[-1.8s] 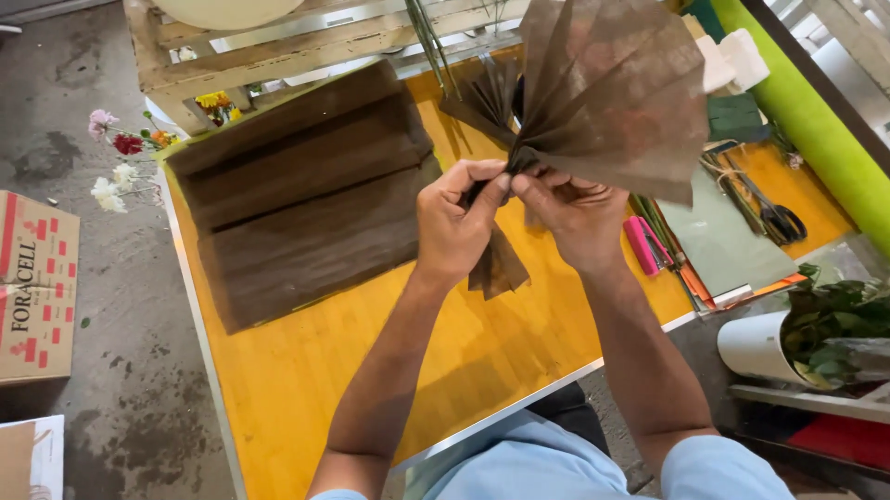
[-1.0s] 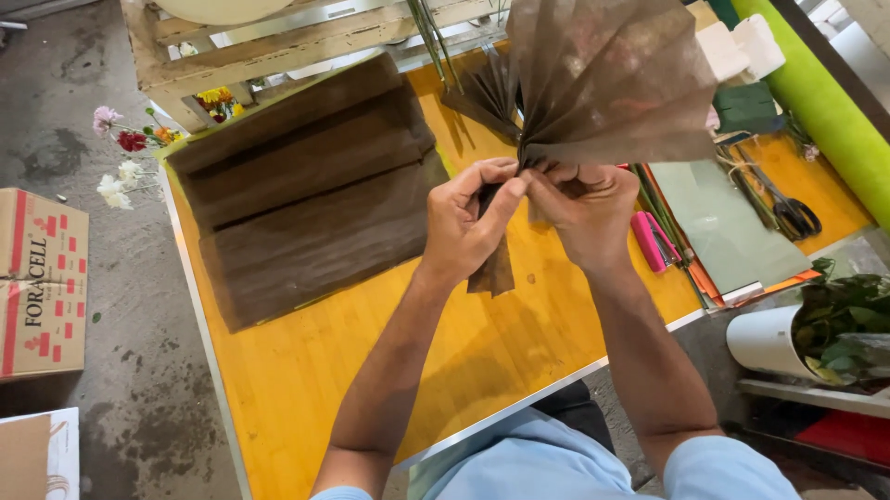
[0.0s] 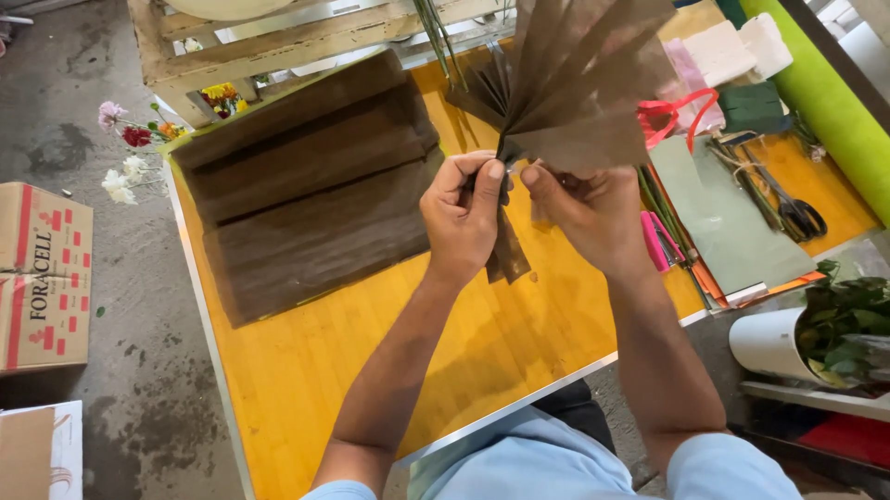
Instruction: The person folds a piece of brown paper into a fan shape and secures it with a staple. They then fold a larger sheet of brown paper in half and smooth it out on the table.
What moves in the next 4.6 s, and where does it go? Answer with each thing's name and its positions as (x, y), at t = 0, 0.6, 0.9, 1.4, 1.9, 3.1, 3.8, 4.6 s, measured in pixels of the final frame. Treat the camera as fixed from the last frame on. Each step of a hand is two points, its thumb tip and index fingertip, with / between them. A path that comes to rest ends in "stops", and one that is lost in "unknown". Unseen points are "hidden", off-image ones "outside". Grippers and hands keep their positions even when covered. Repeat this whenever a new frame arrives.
pleated brown paper fan: (521, 133) (534, 155) (542, 161) (544, 150) (545, 138) (518, 138) (521, 158) (531, 135)
left hand: (491, 161)/(496, 162) (517, 175)/(526, 180) (525, 185)/(532, 181) (523, 179)/(525, 176) (533, 186)/(526, 173) (503, 164)/(504, 162) (511, 181)/(507, 172) (516, 176)/(511, 169)
right hand: (528, 170)/(531, 192) (519, 186)/(528, 191) (527, 200)/(529, 192) (534, 186)/(540, 181) (543, 170)/(548, 170) (527, 160)/(540, 159) (530, 184)/(560, 159) (544, 168)/(574, 151)

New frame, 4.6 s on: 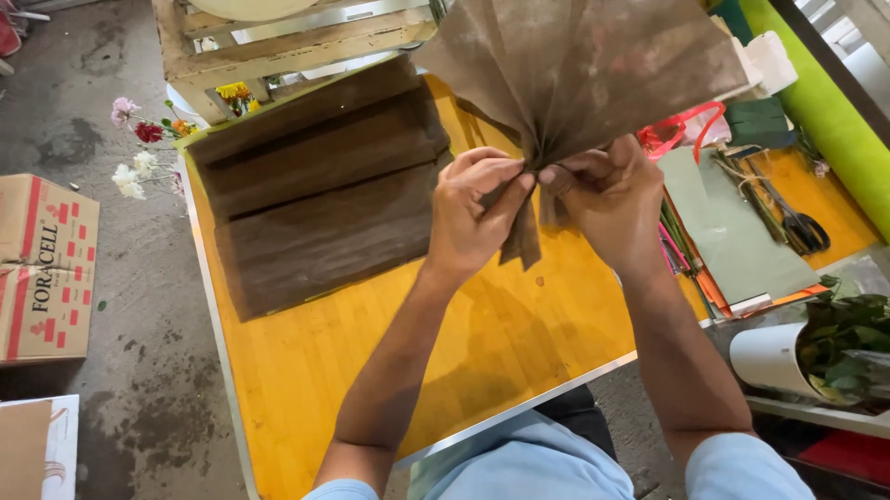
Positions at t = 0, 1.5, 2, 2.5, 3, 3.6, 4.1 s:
pleated brown paper fan: (545, 139) (541, 151) (548, 155) (549, 156) (551, 140) (543, 140) (554, 172)
left hand: (530, 178)/(525, 171) (520, 173)/(539, 194) (549, 194)/(546, 175) (546, 200)/(538, 175) (533, 174)/(519, 152) (517, 171)/(513, 135) (539, 195)/(542, 162)
right hand: (557, 172)/(587, 156) (542, 166)/(550, 150) (548, 165)/(566, 161) (617, 124)/(618, 137) (669, 129)/(682, 111) (608, 152)/(690, 95) (694, 91)/(704, 9)

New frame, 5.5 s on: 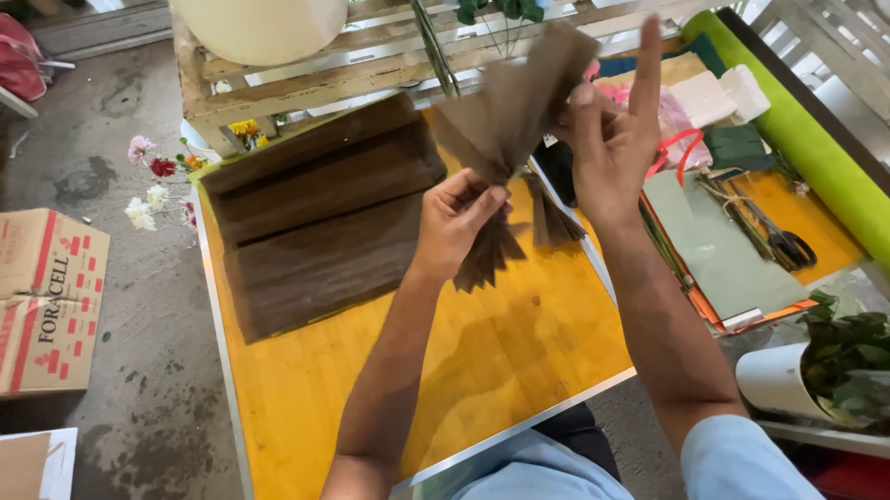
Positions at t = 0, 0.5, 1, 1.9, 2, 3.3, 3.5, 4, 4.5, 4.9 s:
pleated brown paper fan: (501, 164) (443, 149) (435, 147) (485, 184) (499, 184) (534, 184) (536, 198) (524, 173) (506, 189) (506, 189)
left hand: (504, 190)/(501, 200) (458, 170)/(456, 155) (441, 164)/(432, 141) (495, 189)/(492, 186) (511, 185)/(503, 184) (543, 183)/(521, 187) (558, 206)/(533, 207) (527, 176)/(502, 166) (432, 283)/(415, 256) (412, 279)/(393, 249)
right hand: (587, 85)/(656, 28) (477, 214)/(479, 183) (484, 247)/(483, 229) (574, 269)/(574, 253) (598, 268)/(597, 253) (621, 264)/(627, 247) (635, 268)/(631, 249) (638, 268)/(632, 248) (468, 249)/(465, 242) (398, 160)/(396, 147)

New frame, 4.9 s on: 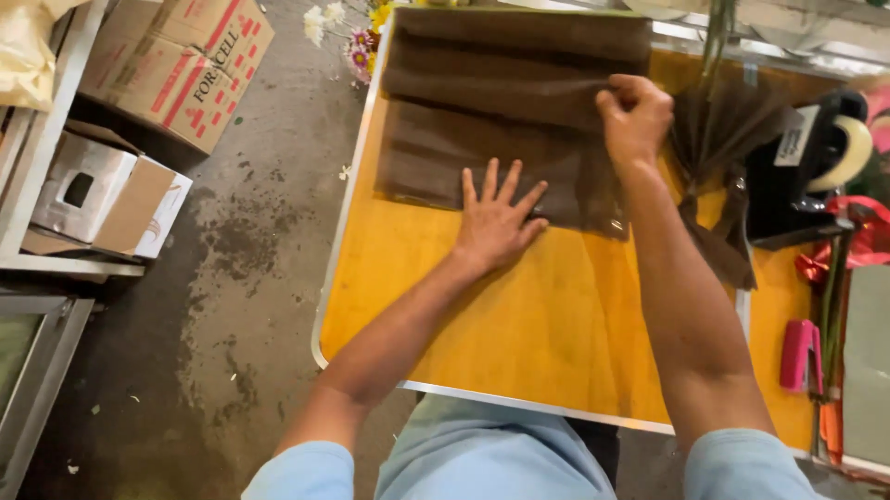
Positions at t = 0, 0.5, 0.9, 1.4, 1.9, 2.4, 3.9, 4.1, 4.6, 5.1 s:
pleated brown paper fan: (694, 181) (694, 181) (694, 181) (694, 181) (694, 181) (694, 181) (681, 190) (694, 198) (535, 218) (512, 202)
brown paper sheet: (508, 92) (510, 156) (520, 245) (543, 282) (532, 288) (519, 303) (507, 282) stops
left hand: (547, 222)/(545, 183) (547, 209)/(533, 179) (459, 141)/(465, 130) (488, 270)/(499, 193) (463, 193)/(457, 179) (544, 314)/(543, 267) (541, 301)/(530, 223) (541, 300)/(529, 222) (537, 296)/(520, 238) (541, 300)/(532, 226)
right hand: (603, 94)/(610, 79) (621, 209)/(631, 185) (641, 324)/(645, 295) (670, 325)/(662, 300) (622, 351)/(621, 332) (607, 358)/(612, 327) (660, 208)/(686, 210) (691, 223)/(696, 227) (557, 236)/(554, 221) (531, 215)/(532, 203)

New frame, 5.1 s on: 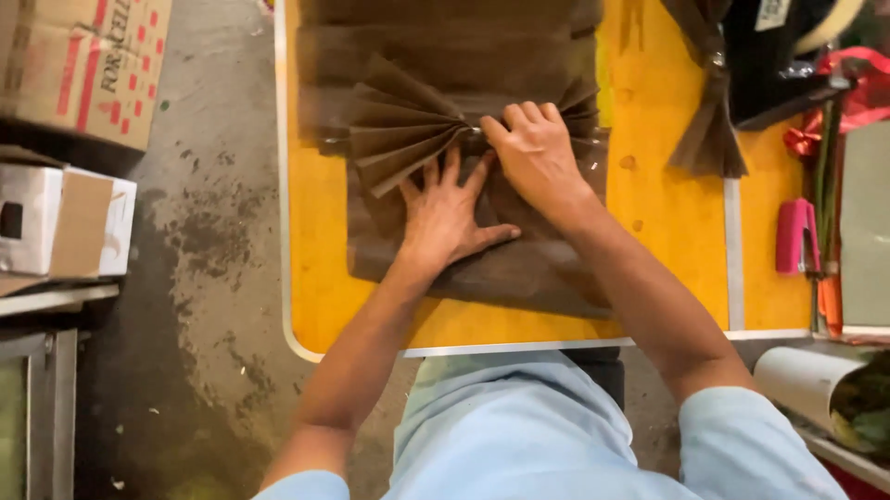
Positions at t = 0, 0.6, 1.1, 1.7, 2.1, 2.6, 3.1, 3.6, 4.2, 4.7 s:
pleated brown paper fan: (466, 129) (479, 122) (478, 125) (636, 152) (629, 175) (643, 125) (667, 163) stops
brown paper sheet: (477, 222) (477, 222) (477, 222) (477, 222) (475, 205) (471, 185) stops
left hand: (515, 233)/(491, 152) (515, 228)/(486, 144) (478, 197)/(412, 142) (522, 219)/(491, 147) (479, 174)/(459, 131) (361, 95)/(350, 97) (559, 198)/(555, 97) (580, 211)/(573, 123) (579, 207)/(575, 121) (585, 205)/(575, 123)
right hand: (490, 140)/(488, 125) (497, 134)/(495, 120) (490, 141)/(492, 120) (634, 164)/(628, 190) (628, 187)/(620, 201) (645, 138)/(637, 152) (668, 175)/(657, 193) (696, 183)/(721, 161) (588, 251)/(595, 234) (580, 272)/(594, 270)

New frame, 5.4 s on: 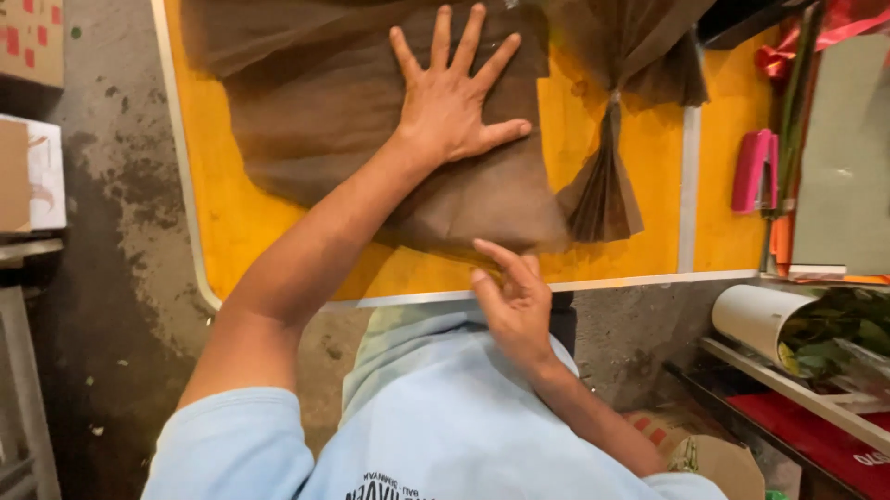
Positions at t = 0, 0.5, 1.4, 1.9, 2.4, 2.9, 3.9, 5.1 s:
pleated brown paper fan: (615, 92) (615, 92) (615, 92) (604, 78) (560, 98) (567, 101) (566, 107) (554, 113)
left hand: (530, 128)/(517, 35) (534, 127)/(519, 37) (527, 104)/(513, 22) (527, 124)/(516, 30) (525, 122)/(513, 30) (529, 122)/(500, 44) (532, 122)/(531, 23) (537, 131)/(531, 22)
right hand: (477, 272)/(480, 242) (393, 262)/(390, 242) (486, 293)/(495, 264) (595, 122)/(592, 80) (543, 122)/(566, 69) (534, 192)/(555, 105) (531, 194)/(539, 114) (549, 186)/(540, 147)

